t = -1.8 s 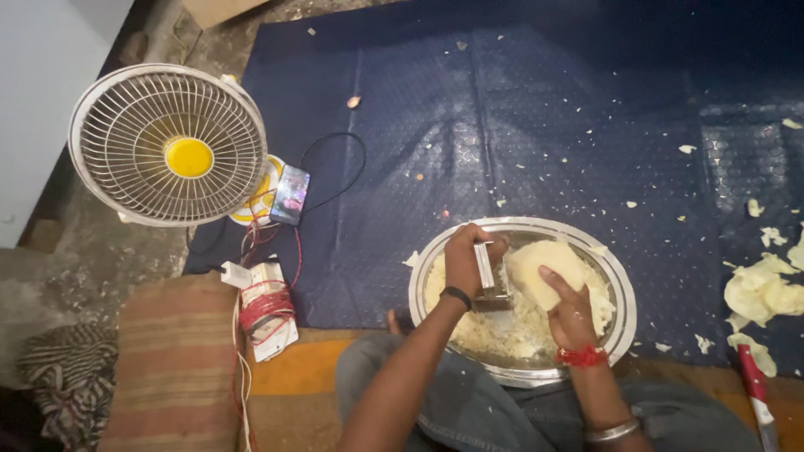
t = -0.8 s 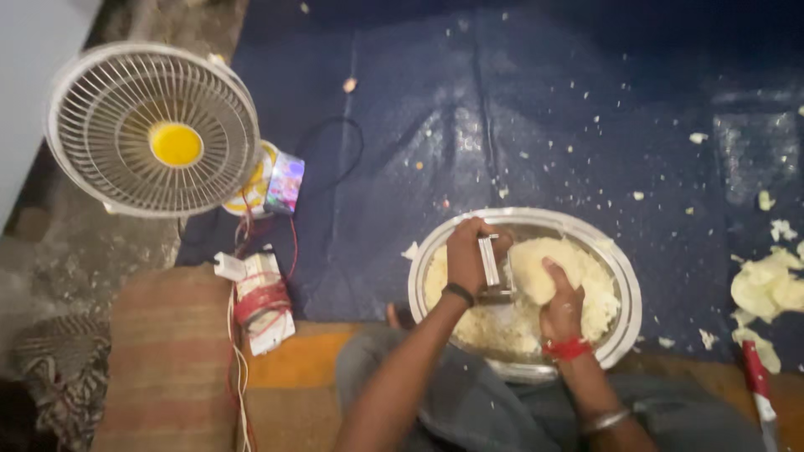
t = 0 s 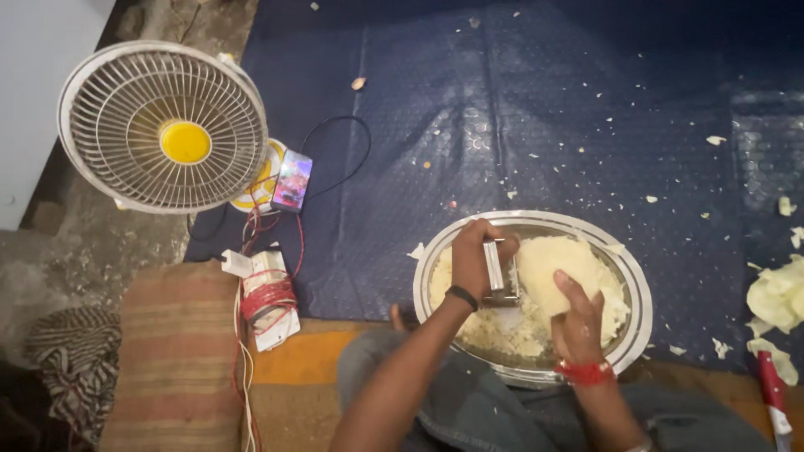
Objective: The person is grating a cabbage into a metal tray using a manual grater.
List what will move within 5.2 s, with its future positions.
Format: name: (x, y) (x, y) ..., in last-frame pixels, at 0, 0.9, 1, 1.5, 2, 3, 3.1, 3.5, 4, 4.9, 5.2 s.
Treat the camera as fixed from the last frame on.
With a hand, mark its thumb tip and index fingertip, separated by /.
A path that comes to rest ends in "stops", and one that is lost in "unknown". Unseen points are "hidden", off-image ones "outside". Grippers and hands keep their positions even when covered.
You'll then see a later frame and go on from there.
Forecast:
pale cabbage piece: (555, 271) (554, 275) (553, 274) (602, 293) (624, 295) (553, 277) (551, 272) (548, 273) (543, 268) (542, 258) (540, 252)
right hand: (555, 280)/(560, 263) (547, 270)/(557, 253) (548, 274)/(557, 256) (651, 278)/(586, 262) (665, 287)/(602, 263) (568, 276)/(580, 248) (553, 279)/(572, 247) (556, 272)/(568, 245) (547, 255)/(554, 235) (547, 256)/(550, 233) (547, 250)/(550, 228)

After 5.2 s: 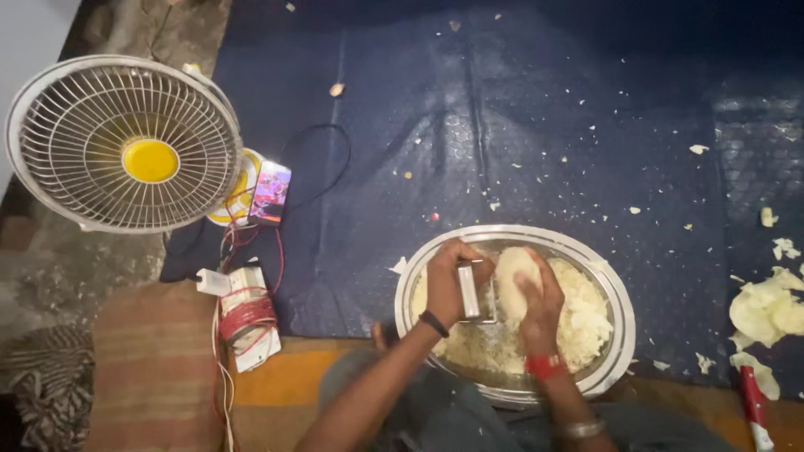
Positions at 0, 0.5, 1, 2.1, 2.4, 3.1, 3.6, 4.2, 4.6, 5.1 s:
pale cabbage piece: (518, 281) (518, 298) (513, 284) (546, 281) (561, 298) (558, 311) (541, 316) (538, 303) (540, 307) (532, 290)
metal box grater: (475, 293) (475, 299) (474, 303) (476, 300) (476, 304) stops
right hand: (524, 280)/(527, 255) (514, 296)/(523, 265) (506, 281)/(512, 256) (584, 271)/(551, 246) (619, 286)/(566, 252) (561, 329)/(547, 287) (531, 329)/(542, 296) (524, 311)/(536, 283) (521, 311)/(538, 277) (514, 301)/(523, 279)

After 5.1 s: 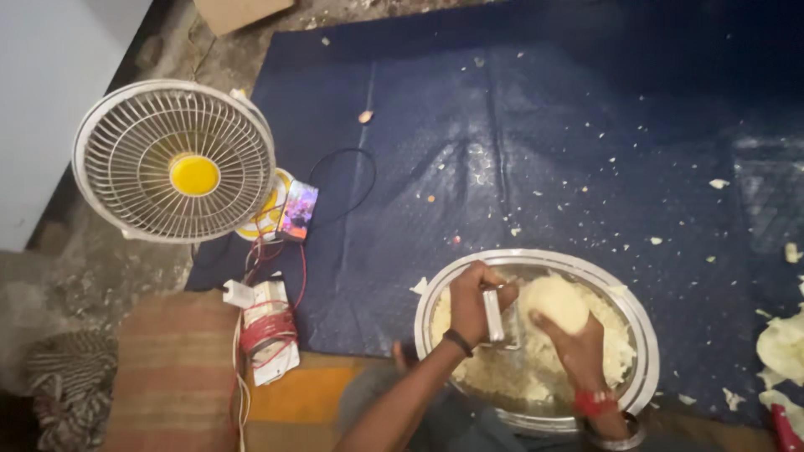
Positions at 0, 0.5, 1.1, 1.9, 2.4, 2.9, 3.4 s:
pale cabbage piece: (554, 306) (559, 331) (557, 319) (552, 309) (556, 315) (555, 313) (582, 322)
right hand: (535, 317)/(545, 296) (541, 343)/(560, 310) (546, 324)/(568, 293) (537, 310)/(563, 285) (540, 308)/(563, 283) (540, 322)/(568, 292) (612, 315)/(566, 295)

